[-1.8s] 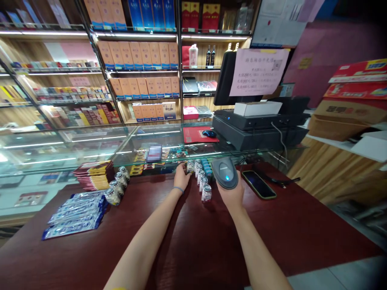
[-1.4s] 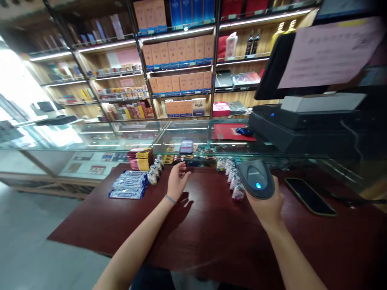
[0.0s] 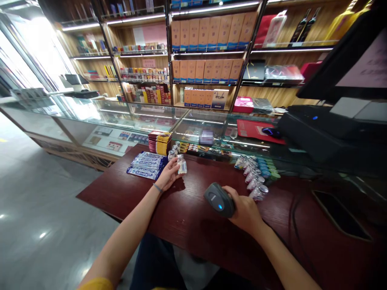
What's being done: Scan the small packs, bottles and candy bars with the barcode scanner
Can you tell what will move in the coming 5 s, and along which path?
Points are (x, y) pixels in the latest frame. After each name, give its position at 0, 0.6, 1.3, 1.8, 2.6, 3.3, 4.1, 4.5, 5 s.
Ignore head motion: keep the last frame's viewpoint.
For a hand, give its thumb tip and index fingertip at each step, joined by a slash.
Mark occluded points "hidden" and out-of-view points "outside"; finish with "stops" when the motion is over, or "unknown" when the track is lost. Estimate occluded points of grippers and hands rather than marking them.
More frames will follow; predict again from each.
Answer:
gray handheld barcode scanner: (219, 200) (218, 202) (226, 197) (263, 181) (297, 180) (293, 181) (234, 192) (231, 193) (223, 198)
small foil-topped bottle: (182, 165) (180, 167) (184, 168) (211, 166) (241, 165) stops
small foil-topped bottle: (172, 155) (172, 155) (172, 155) (172, 155) (172, 155) (172, 155) (171, 156) (174, 156) (189, 165)
left hand: (179, 165)/(178, 159) (179, 166)/(181, 161) (184, 168)/(184, 161) (215, 171)/(212, 160) (241, 171)/(241, 163) (236, 174)/(233, 160) (176, 159)/(171, 149) (177, 162)/(176, 152) (187, 166)/(186, 154)
right hand: (228, 206)/(222, 190) (228, 207)/(221, 194) (234, 203)/(229, 190) (261, 189)/(269, 178) (282, 182)/(299, 180) (278, 184)/(295, 181) (238, 195)/(236, 186) (235, 197)/(234, 186) (231, 203)/(226, 187)

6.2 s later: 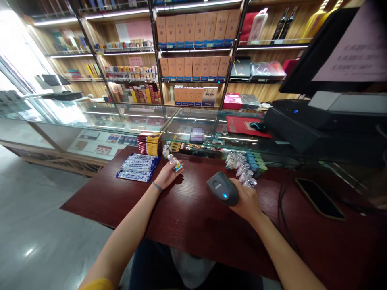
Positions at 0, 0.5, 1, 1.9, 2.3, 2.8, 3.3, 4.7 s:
gray handheld barcode scanner: (223, 189) (268, 172) (284, 170) (275, 172) (253, 177) (223, 187) (222, 187) (216, 192)
small foil-topped bottle: (177, 164) (205, 165) (232, 165) (230, 168) stops
small foil-topped bottle: (166, 151) (166, 151) (166, 151) (166, 151) (166, 151) (167, 153) (167, 152) (172, 161)
left hand: (176, 161)/(178, 161) (209, 168)/(207, 161) (234, 172)/(232, 166) (220, 172)/(216, 160) (177, 158)/(172, 151) (173, 158)/(165, 145) (170, 156)/(167, 151) (172, 156)/(172, 155)
right hand: (229, 193)/(226, 182) (258, 178)/(272, 169) (270, 174)/(284, 170) (263, 178)/(276, 171) (246, 183)/(256, 175) (226, 192)/(224, 181) (224, 192)/(223, 181) (224, 199)/(218, 184)

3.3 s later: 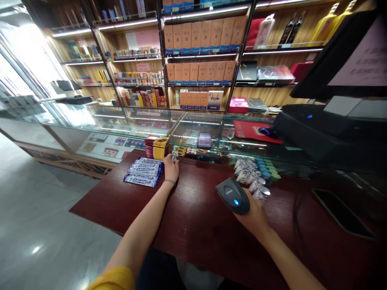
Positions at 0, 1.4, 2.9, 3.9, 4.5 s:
gray handheld barcode scanner: (233, 196) (227, 201) (294, 181) (258, 193) (235, 200)
small foil-topped bottle: (174, 157) (180, 166) (248, 182) hidden (244, 184)
left hand: (177, 161)/(174, 155) (180, 162)/(180, 160) (249, 188)/(248, 179) (190, 163)/(184, 154) (184, 156)/(177, 145)
right hand: (235, 202)/(234, 190) (236, 209)/(228, 193) (280, 187)/(298, 179) (256, 196)/(259, 184) (240, 204)/(236, 190)

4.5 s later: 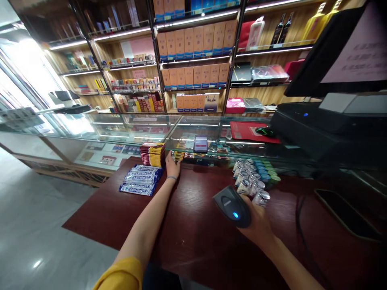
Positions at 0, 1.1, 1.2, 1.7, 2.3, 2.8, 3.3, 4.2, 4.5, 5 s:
gray handheld barcode scanner: (233, 207) (223, 210) (223, 208) (238, 198) (311, 182) (310, 180) (300, 167) (218, 197) (218, 196) (218, 191)
small foil-topped bottle: (172, 156) (190, 175) (189, 175) (198, 175) (248, 199) (251, 200) (251, 202) hidden hidden hidden
red and yellow candy bar: (152, 146) (152, 146) (152, 146) (152, 146) (152, 146) (152, 146) (152, 146) (152, 146) (153, 148) (172, 165)
left hand: (180, 161)/(173, 150) (187, 169)/(187, 161) (187, 168)/(187, 160) (196, 175)/(193, 164) (251, 203)/(243, 189) (255, 204)/(245, 188) (243, 202)/(229, 181) (157, 155)/(157, 145) (152, 154)/(156, 148) (170, 165)/(169, 163)
right hand: (238, 211)/(233, 197) (231, 218)/(226, 206) (232, 217)/(226, 202) (241, 207)/(240, 192) (292, 187)/(311, 182) (291, 186)/(308, 181) (286, 175)/(301, 170) (223, 199)/(217, 188) (223, 200)/(217, 188) (221, 199)/(221, 184)

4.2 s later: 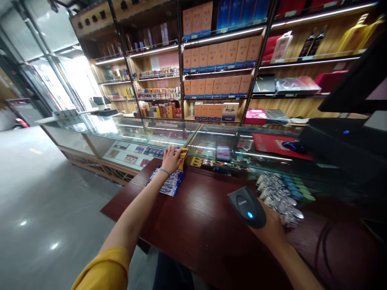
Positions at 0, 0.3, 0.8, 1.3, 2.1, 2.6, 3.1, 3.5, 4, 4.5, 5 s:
gray handheld barcode scanner: (247, 207) (246, 206) (245, 202) (233, 207) (280, 196) (306, 199) (338, 203) (315, 202) (294, 202) (261, 205) (262, 203)
red and yellow candy bar: (178, 151) (179, 152) (196, 170) (202, 172) (211, 173) (236, 184) (243, 180) stops
left hand: (182, 159)/(183, 150) (178, 158)/(182, 153) (195, 169)/(194, 167) (199, 174)/(197, 169) (211, 180)/(210, 175) (241, 193)/(242, 190) (247, 188)/(250, 187) (250, 186)/(249, 180) (193, 163)/(195, 156) (180, 160)/(183, 152) (177, 156)/(178, 152)
right hand: (252, 210)/(246, 198) (252, 211)/(247, 198) (248, 210)/(248, 195) (239, 216)/(238, 209) (266, 201)/(279, 190) unknown

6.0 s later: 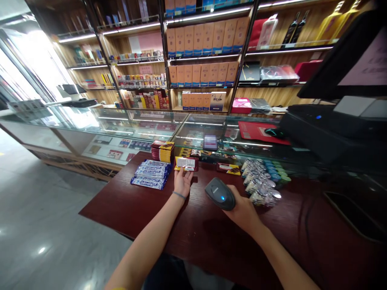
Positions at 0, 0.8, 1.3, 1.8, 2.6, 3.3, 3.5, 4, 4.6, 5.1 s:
gray handheld barcode scanner: (220, 194) (240, 184) (289, 175) (302, 175) (293, 176) (241, 184) (231, 187) (231, 188) (225, 189) (217, 197)
red and yellow candy bar: (186, 164) (194, 161) (218, 162) (235, 167) (233, 166) (229, 167) stops
red and yellow candy bar: (163, 144) (163, 144) (163, 144) (163, 144) (163, 144) (163, 144) (163, 144) (165, 146) (185, 163) (183, 164)
left hand: (183, 166)/(181, 163) (192, 165)/(189, 162) (216, 169)/(220, 167) (228, 174)/(235, 173) (229, 174)/(237, 170) (168, 153)/(172, 144) (166, 154)/(168, 143) (164, 150)/(167, 146) (183, 165)/(180, 163) (179, 165)/(179, 161)
right hand: (224, 203)/(223, 190) (235, 191)/(240, 179) (273, 179)/(274, 174) (282, 180)/(281, 171) (276, 177)/(281, 176) (231, 192)/(236, 183) (223, 194)/(228, 184) (224, 194)/(229, 186) (224, 198)/(227, 185) (220, 205)/(220, 199)

